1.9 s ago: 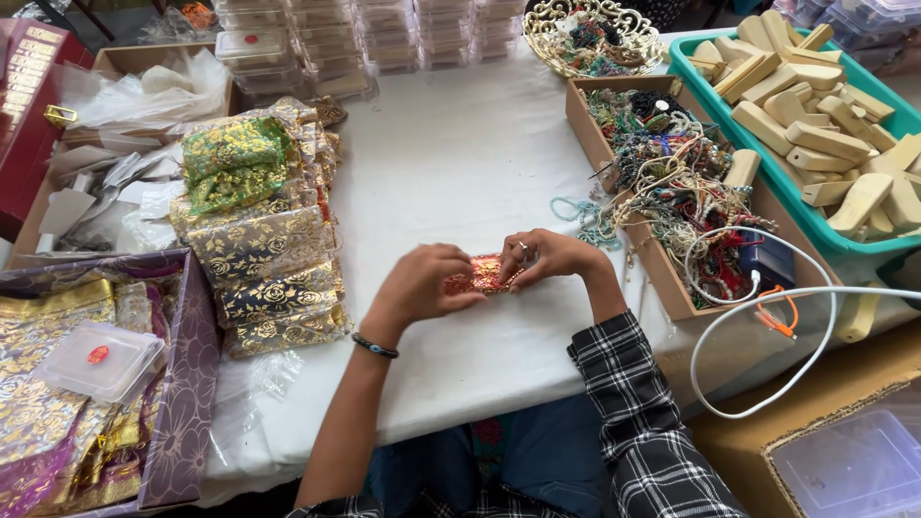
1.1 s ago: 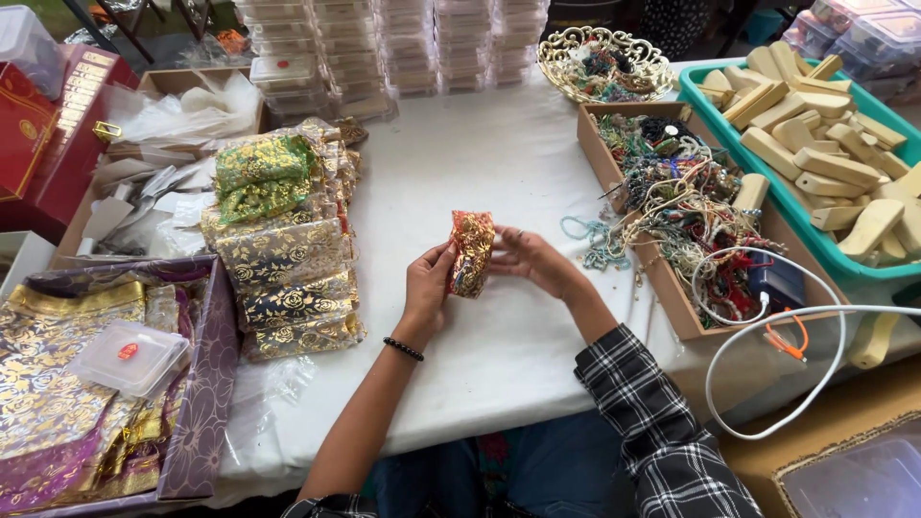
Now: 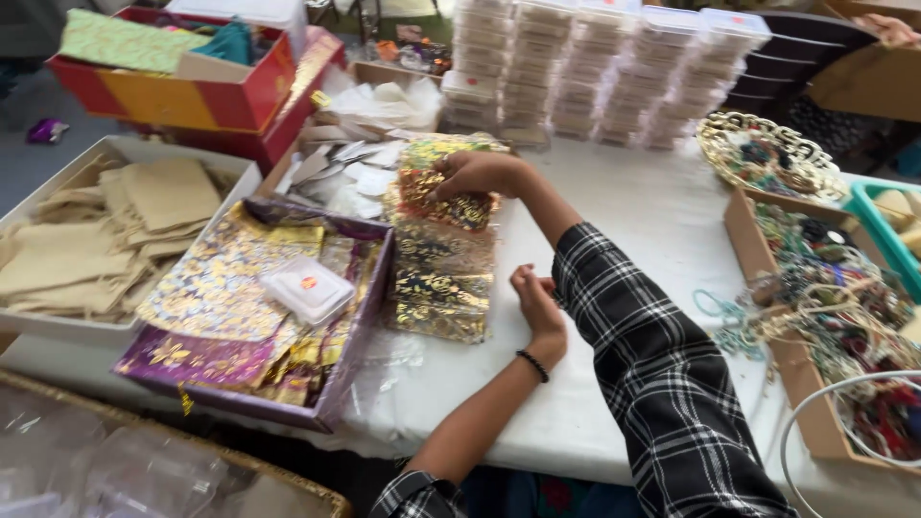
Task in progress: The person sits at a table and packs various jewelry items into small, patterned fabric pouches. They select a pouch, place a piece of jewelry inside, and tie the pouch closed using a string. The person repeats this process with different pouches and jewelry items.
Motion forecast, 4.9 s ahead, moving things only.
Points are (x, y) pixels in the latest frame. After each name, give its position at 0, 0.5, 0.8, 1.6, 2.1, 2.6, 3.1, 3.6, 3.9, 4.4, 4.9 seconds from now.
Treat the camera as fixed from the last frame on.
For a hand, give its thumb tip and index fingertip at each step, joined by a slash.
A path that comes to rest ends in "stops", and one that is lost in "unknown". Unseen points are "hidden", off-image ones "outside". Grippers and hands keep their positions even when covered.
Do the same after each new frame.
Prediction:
red and gold pouch: (443, 199) (429, 212) stops
white and gold pouch: (223, 285) (223, 285) (234, 265) (577, 279) (594, 312) (568, 281) (553, 278) (551, 272) (557, 269) (538, 272) (537, 290)
tangled bunch of bead strands: hidden hidden hidden hidden hidden (811, 316) (812, 274) (648, 331) stops
thick black bead necklace: hidden hidden hidden hidden hidden hidden hidden hidden (801, 269) (767, 277) (702, 315)
left hand: (522, 272)/(531, 267) (539, 266)/(557, 260) (549, 263)/(566, 261) (475, 252)/(510, 253) (582, 320)/(593, 306) (613, 337)/(602, 316) (600, 308)/(586, 311) (592, 305)/(581, 308) (584, 318)/(584, 315) (560, 304)/(553, 300) (553, 314)/(547, 305)
right hand: (431, 200)/(423, 191) (330, 223)/(323, 210) (226, 342)/(239, 321) (559, 225)/(565, 215) (699, 240)/(695, 231) (822, 311)/(850, 282) (851, 232)/(843, 218) (784, 304)/(824, 310) (823, 267)/(820, 270) (807, 245)/(816, 222) (741, 265)/(740, 272)

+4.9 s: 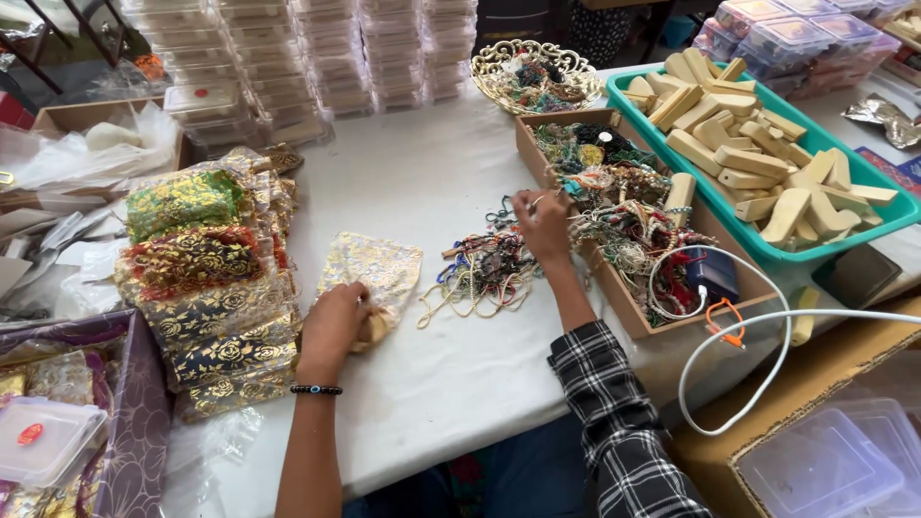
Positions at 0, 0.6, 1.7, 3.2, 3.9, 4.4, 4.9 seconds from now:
white and gold pouch: (368, 281) (368, 262) (360, 276) (362, 269) stops
thick black bead necklace: (504, 248) (498, 258) (396, 238) (402, 280) (394, 289) stops
left hand: (371, 308)/(364, 301) (407, 304)/(389, 283) (394, 291)/(390, 289) (382, 279)/(380, 280) (378, 272)/(378, 273) stops
right hand: (515, 191)/(519, 197) (505, 248)/(501, 237) (405, 187)/(401, 181) (398, 244)/(396, 238) (449, 259)/(424, 268) (446, 278)/(438, 268) (449, 280)/(445, 270)

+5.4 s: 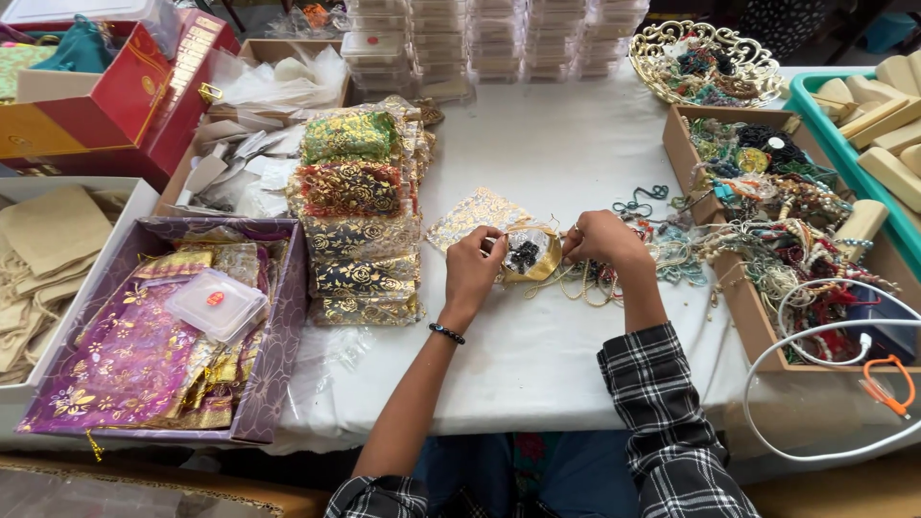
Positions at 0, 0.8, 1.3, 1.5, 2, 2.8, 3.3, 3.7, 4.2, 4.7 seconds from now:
thin white bead strand: hidden (584, 230) (603, 208) (609, 201) (636, 193) (702, 170) hidden hidden hidden hidden
cream bead strand: hidden hidden hidden hidden hidden hidden (602, 239) (599, 237) (608, 177) (558, 203)
left hand: (504, 237)/(502, 237) (502, 238)/(501, 238) (502, 239)/(500, 239) (501, 239)/(500, 239) (500, 239)/(499, 239) (500, 241)/(498, 240) (500, 240)/(499, 239) (501, 240)/(499, 240) (500, 240)/(499, 240) (541, 264)/(540, 230)
right hand: (571, 264)/(568, 253) (586, 209)/(587, 200) (610, 177)/(613, 169) (616, 171)/(622, 164) (650, 158)/(658, 153) (690, 168)/(707, 151) (596, 244)/(605, 234) (602, 241)/(602, 234) (625, 175)/(621, 176) (591, 187)/(583, 182)

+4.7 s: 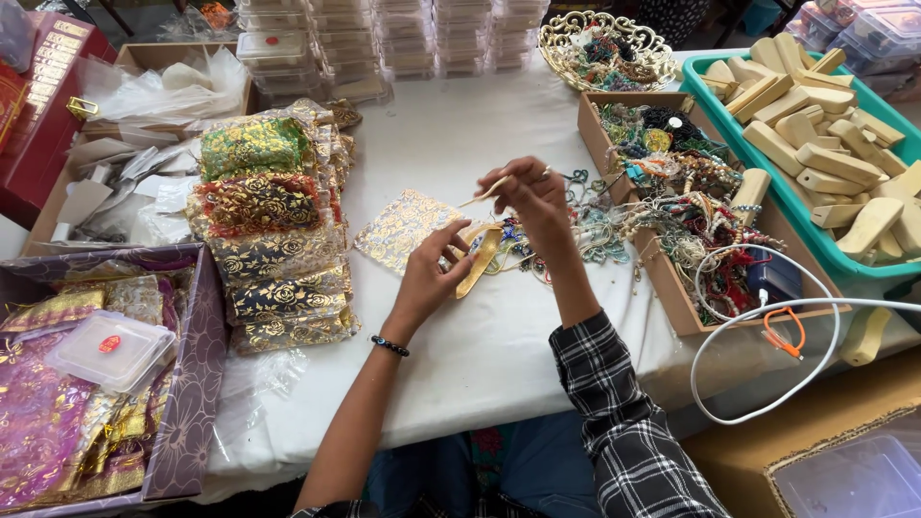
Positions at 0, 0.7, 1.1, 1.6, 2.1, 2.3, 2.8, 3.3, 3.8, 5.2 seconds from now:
cream bead strand: (482, 196) (452, 229) (440, 230) (445, 235) (430, 241) (429, 243) (438, 249) (452, 230) (452, 229) (447, 240)
left hand: (474, 257)/(469, 224) (446, 238)/(450, 229) (430, 229)/(436, 221) (439, 234)/(443, 232) (420, 235)/(448, 233) (410, 231)/(436, 225) (422, 226)/(438, 225) (438, 232)/(462, 232) (427, 237)/(438, 248) (445, 247)/(446, 233)
right hand: (511, 177)/(504, 173) (527, 170)/(519, 159) (450, 246)/(440, 221) (449, 222)/(446, 202) (445, 228)/(437, 221) (447, 227)/(440, 219) (446, 231)/(438, 221) (457, 213)/(455, 204) (469, 219)/(465, 208) (456, 227)/(450, 224)

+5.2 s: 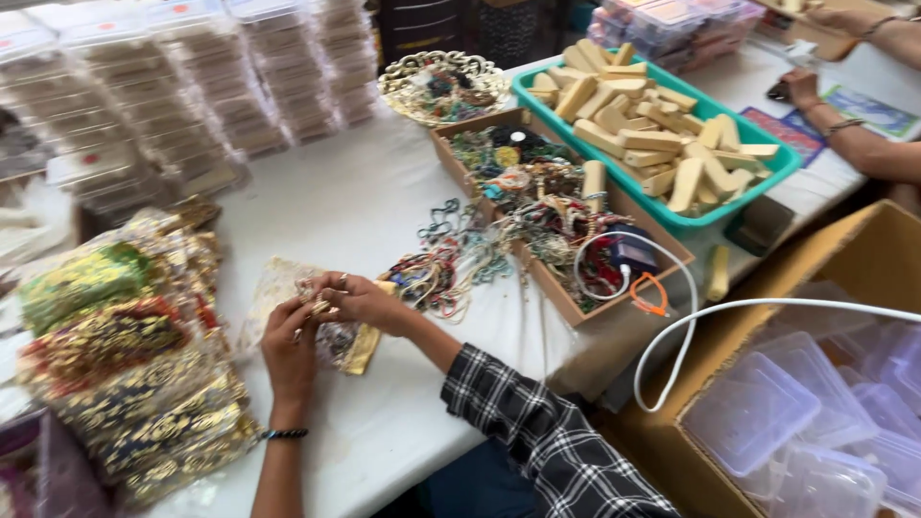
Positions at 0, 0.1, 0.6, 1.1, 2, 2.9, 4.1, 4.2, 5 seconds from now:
white and gold pouch: (309, 312) (309, 312) (309, 312) (309, 312) (308, 302) (301, 305) (305, 294) stops
cream bead strand: (317, 309) (320, 303) (332, 306) (324, 301) (358, 259) (340, 298) hidden hidden hidden
dark brown bead strand: hidden hidden hidden hidden hidden hidden hidden (409, 256) (391, 224)
left hand: (316, 316)/(313, 302) (315, 316)/(311, 300) (330, 316)/(327, 306) (310, 306)/(307, 296) (367, 335)/(348, 335) (326, 303)/(326, 307) (320, 297)/(319, 301) stops
right hand: (322, 293)/(316, 292) (324, 291)/(316, 294) (334, 294)/(324, 296) (330, 292)/(323, 294) (362, 254)/(354, 251) (351, 300)/(339, 297) (393, 260)/(388, 245) (393, 261)/(393, 250) (410, 208)/(399, 207)

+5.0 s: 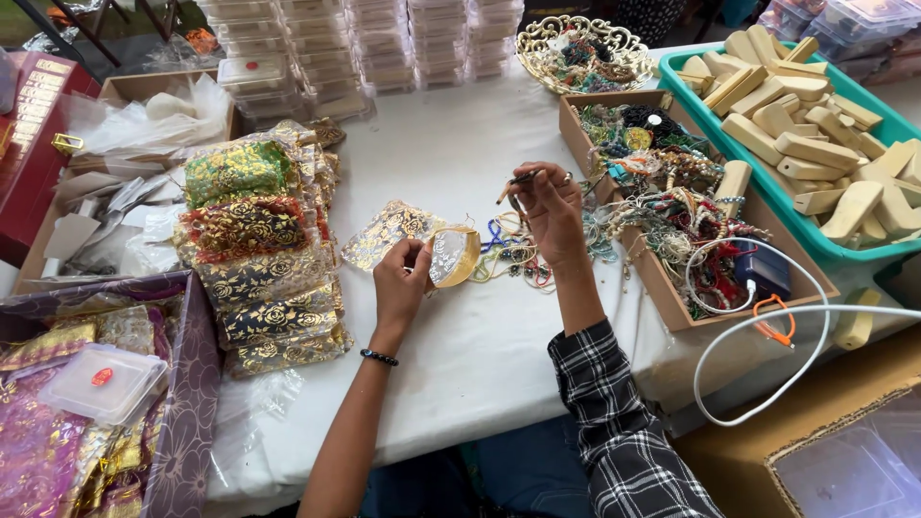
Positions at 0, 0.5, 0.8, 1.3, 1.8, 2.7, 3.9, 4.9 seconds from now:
dark brown bead strand: (515, 187) (462, 272) (472, 269) (461, 268) (456, 272) hidden hidden hidden
blue bead strand: (494, 236) (494, 236) (494, 236) (494, 236) (494, 236) (488, 247) (469, 235) (394, 258)
left hand: (428, 245)/(427, 252) (419, 242)/(422, 252) (390, 233)/(394, 239) (425, 244)/(426, 250) (409, 236)/(412, 243) (390, 231)/(393, 236) (479, 277)/(479, 254) (391, 231)/(403, 217)
right hand: (540, 174)/(527, 171) (478, 255)/(469, 233) (486, 295)/(480, 262) (467, 243)/(460, 226) (479, 311)/(483, 292) (487, 253)/(492, 243) (470, 225)/(468, 216) (543, 188)/(538, 188)

